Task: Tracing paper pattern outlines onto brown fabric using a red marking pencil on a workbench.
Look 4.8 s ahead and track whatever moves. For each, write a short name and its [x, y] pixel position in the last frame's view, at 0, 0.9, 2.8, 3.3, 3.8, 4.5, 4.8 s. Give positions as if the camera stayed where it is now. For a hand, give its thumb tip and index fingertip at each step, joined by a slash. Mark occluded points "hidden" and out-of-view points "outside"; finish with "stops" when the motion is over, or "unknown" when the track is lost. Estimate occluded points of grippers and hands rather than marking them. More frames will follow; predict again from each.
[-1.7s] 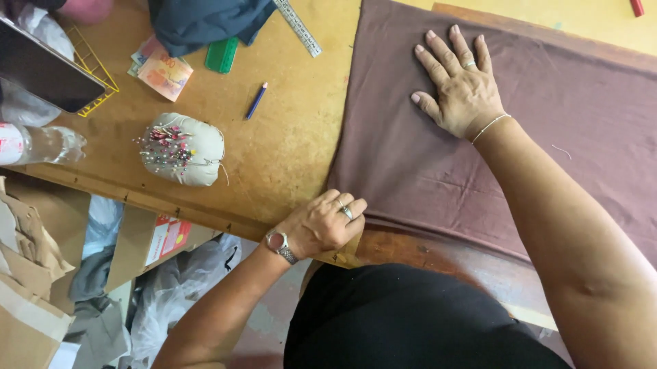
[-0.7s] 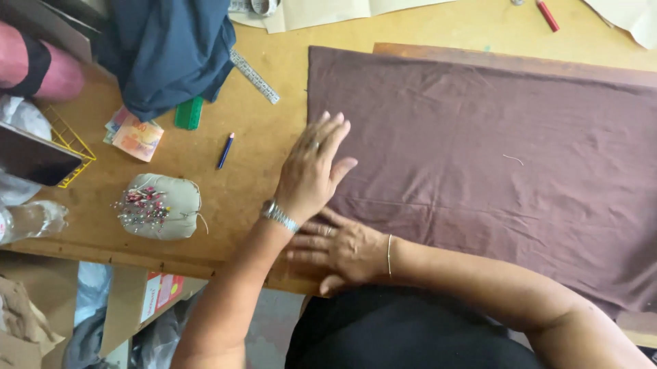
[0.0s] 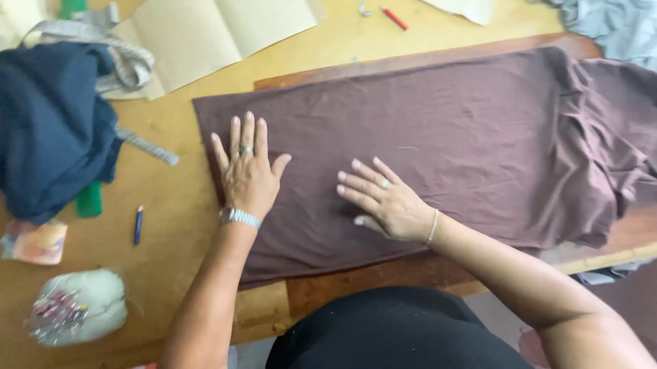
red marking pencil: [394, 18] [394, 18] hidden [419, 19] [388, 48] [474, 47] [368, 11]
left hand: [291, 158]/[263, 125] [318, 218]/[282, 173] [282, 115]/[245, 80] [285, 115]/[248, 79] [286, 117]/[249, 81] [265, 133]/[231, 96] [268, 136]/[231, 99]
right hand: [355, 235]/[337, 203] [468, 164]/[505, 124] unknown

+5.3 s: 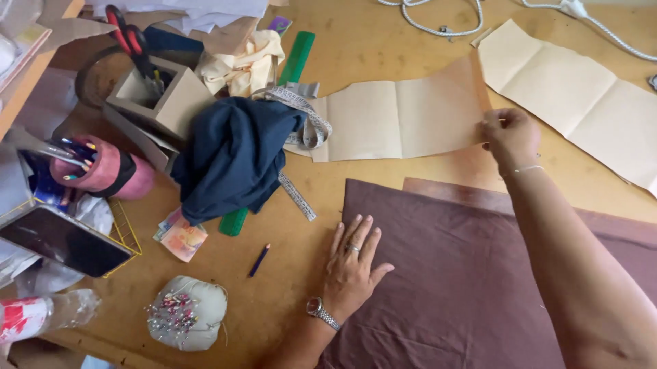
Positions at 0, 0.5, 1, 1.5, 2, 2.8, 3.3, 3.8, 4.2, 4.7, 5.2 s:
red marking pencil: [503, 123] outside outside outside [643, 307] [638, 306] [642, 305] [643, 303] [642, 303] [643, 306] [650, 290]
paper pattern piece with deep curved neckline: [395, 118] [517, 243] [492, 273] [490, 265] [486, 262] [489, 264] [493, 265] [486, 262] stops
left hand: [395, 264]/[380, 229] [434, 245]/[439, 244] [422, 286]/[435, 283] [416, 278]/[432, 274] [418, 282]/[433, 272] [412, 275]/[430, 271] [431, 300]/[428, 269] [465, 297]/[451, 260] [443, 288]/[450, 259] [452, 289]/[441, 251] [456, 297]/[445, 254]
right hand: [487, 118]/[486, 122] outside [622, 325]/[638, 307] [620, 325]/[633, 293] [614, 323]/[619, 294] [622, 330]/[617, 297] [621, 327]/[616, 295] [620, 323]/[616, 293] [621, 325]/[617, 293] [620, 326]/[618, 295] [620, 296]/[629, 287]

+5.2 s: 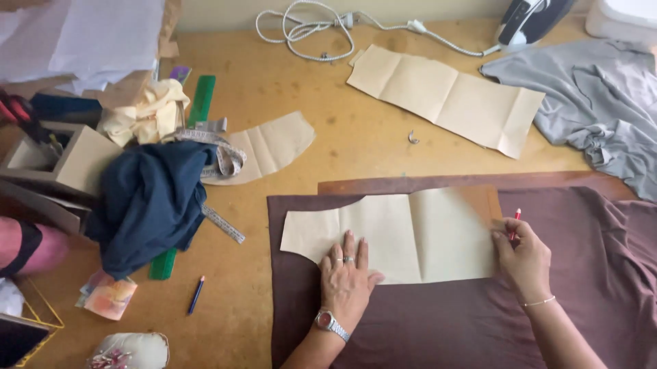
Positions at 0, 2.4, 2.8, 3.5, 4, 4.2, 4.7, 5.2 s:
red marking pencil: [514, 224] hidden hidden [527, 202] [549, 247] [559, 269] [541, 247] [521, 242]
paper pattern piece with deep curved neckline: [395, 238] [313, 149] [313, 149] [313, 149] [313, 149] [313, 149] [317, 134] [324, 127]
paper pattern piece with shallow neckline: [447, 97] [492, 272] [463, 351] [413, 246] [432, 229] [410, 242] [409, 243] [404, 239]
left hand: [382, 274]/[364, 240] [393, 307]/[398, 312] [319, 310]/[324, 300] [314, 212]/[310, 212] [294, 288]/[296, 264] [301, 266]/[299, 260] [367, 181]/[357, 165] [418, 264]/[401, 220]

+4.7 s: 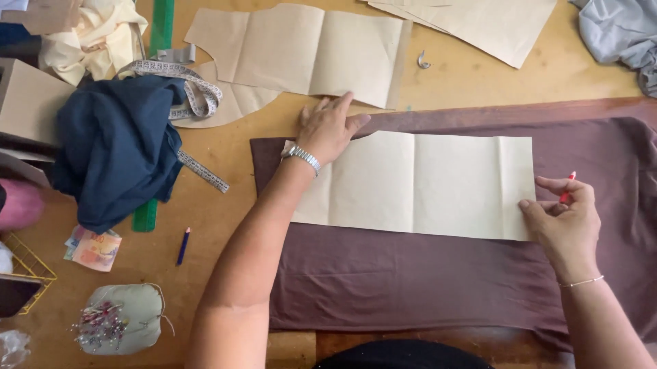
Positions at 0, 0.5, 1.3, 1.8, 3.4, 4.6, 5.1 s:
red marking pencil: [568, 189] [544, 182] [544, 161] [546, 159] [533, 140] hidden [269, 210]
paper pattern piece with shallow neckline: [413, 184] [406, 180] [403, 182] [408, 178] [397, 177] [382, 193] [382, 193]
left hand: [365, 114]/[354, 94] [421, 208]/[404, 159] [397, 204]/[382, 159] [359, 196]/[338, 156] [390, 204]/[370, 160] [375, 197]/[362, 158] [373, 199]/[366, 182]
right hand: [529, 202]/[550, 185] [519, 190]/[529, 177] [520, 166]/[528, 162] [525, 160]/[531, 156] [515, 156]/[511, 147] [488, 115]/[480, 110] [271, 213]/[266, 219]

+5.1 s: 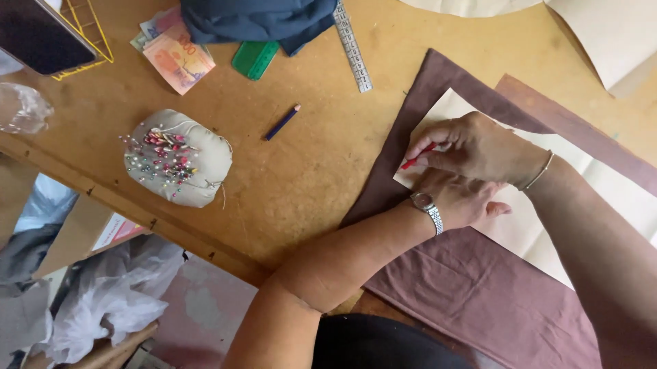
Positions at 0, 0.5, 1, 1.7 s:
red marking pencil: [419, 156] [408, 162] [414, 146] [437, 113]
left hand: [507, 208]/[498, 182] [515, 207]/[528, 146] [510, 212]/[503, 182] [513, 210]/[524, 162]
right hand: [420, 161]/[407, 163] [415, 162]/[402, 164] [423, 140]/[409, 143] [439, 115]/[433, 110]

